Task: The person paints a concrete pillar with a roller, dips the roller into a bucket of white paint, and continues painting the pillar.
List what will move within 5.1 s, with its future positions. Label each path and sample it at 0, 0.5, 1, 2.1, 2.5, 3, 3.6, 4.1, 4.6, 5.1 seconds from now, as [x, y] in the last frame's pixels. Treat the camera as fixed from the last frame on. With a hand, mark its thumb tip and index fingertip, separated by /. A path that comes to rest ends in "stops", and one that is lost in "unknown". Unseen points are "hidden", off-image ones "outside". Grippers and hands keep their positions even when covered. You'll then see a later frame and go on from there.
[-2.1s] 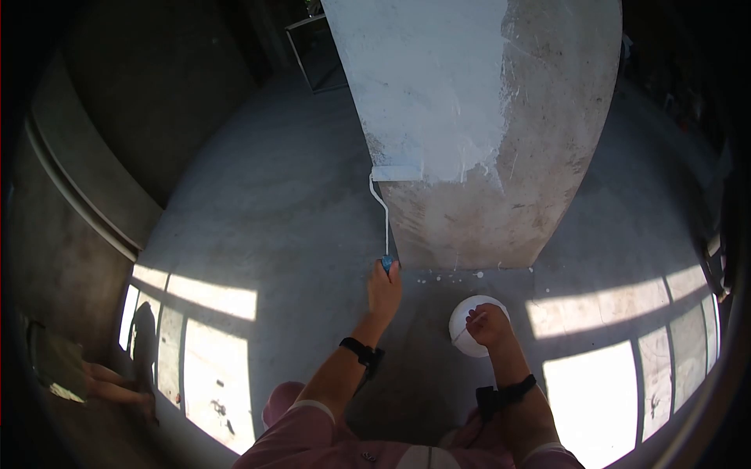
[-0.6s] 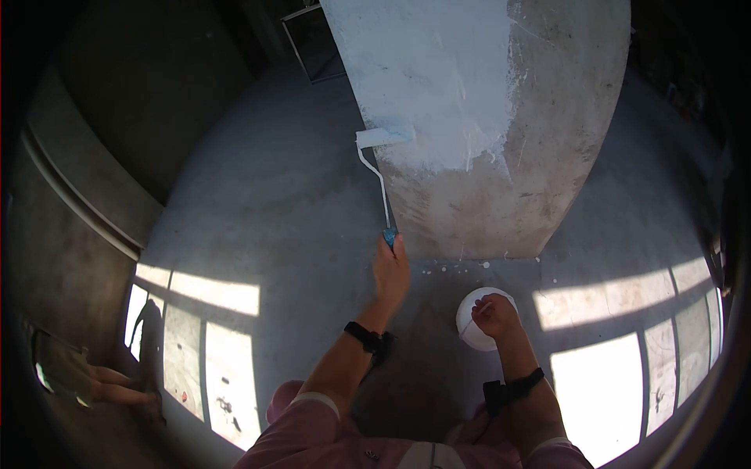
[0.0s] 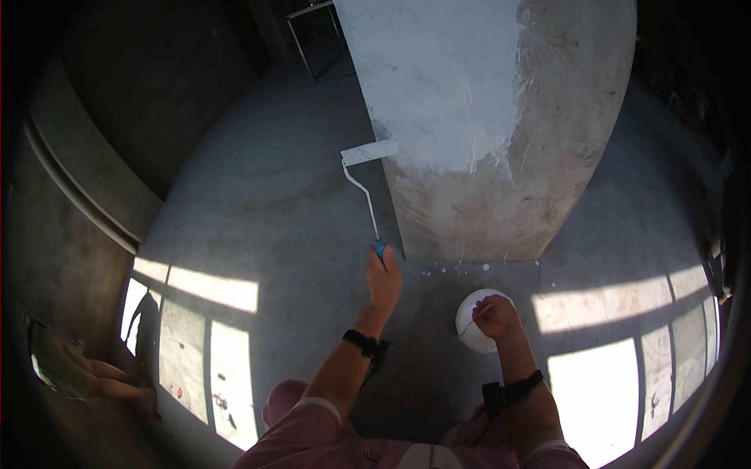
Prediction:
paint roller with blue handle: [367, 193] [366, 185] [358, 159] [347, 146] [349, 151] [364, 172] [368, 170] [373, 177] [372, 180] [355, 184]
left hand: [390, 248]/[386, 253] [383, 240]/[381, 246] [378, 218]/[373, 223] [368, 207]/[366, 215] [370, 212]/[371, 222] [383, 232]/[378, 238] [387, 229]/[380, 234] [389, 235]/[383, 241] [389, 238]/[382, 244] [379, 239]/[378, 246]

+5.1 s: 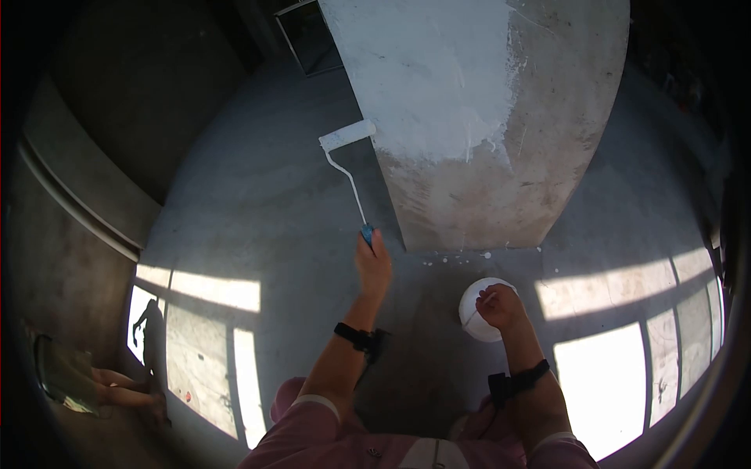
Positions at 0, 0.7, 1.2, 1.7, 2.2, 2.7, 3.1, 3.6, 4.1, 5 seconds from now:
paint roller with blue handle: [350, 177] [356, 180] [364, 196] [352, 194] [349, 186] [354, 198] [354, 194] [359, 200] [353, 170] [370, 188]
left hand: [376, 232]/[376, 239] [379, 234]/[374, 242] [382, 249]/[378, 255] [375, 248]/[376, 254] [373, 241]/[372, 247] [375, 250]/[374, 255] [375, 246]/[371, 251] [379, 251]/[375, 257] [379, 227]/[374, 235] [389, 244]/[388, 249]

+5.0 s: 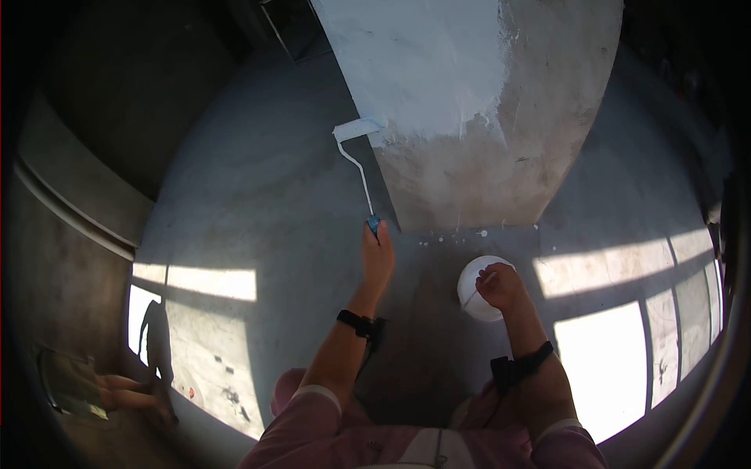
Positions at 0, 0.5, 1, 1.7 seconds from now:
paint roller with blue handle: [360, 168] [358, 167] [356, 170] [358, 115]
left hand: [382, 224]/[382, 229] [381, 225]/[381, 233] [379, 226]/[381, 234] [384, 183]/[381, 195]

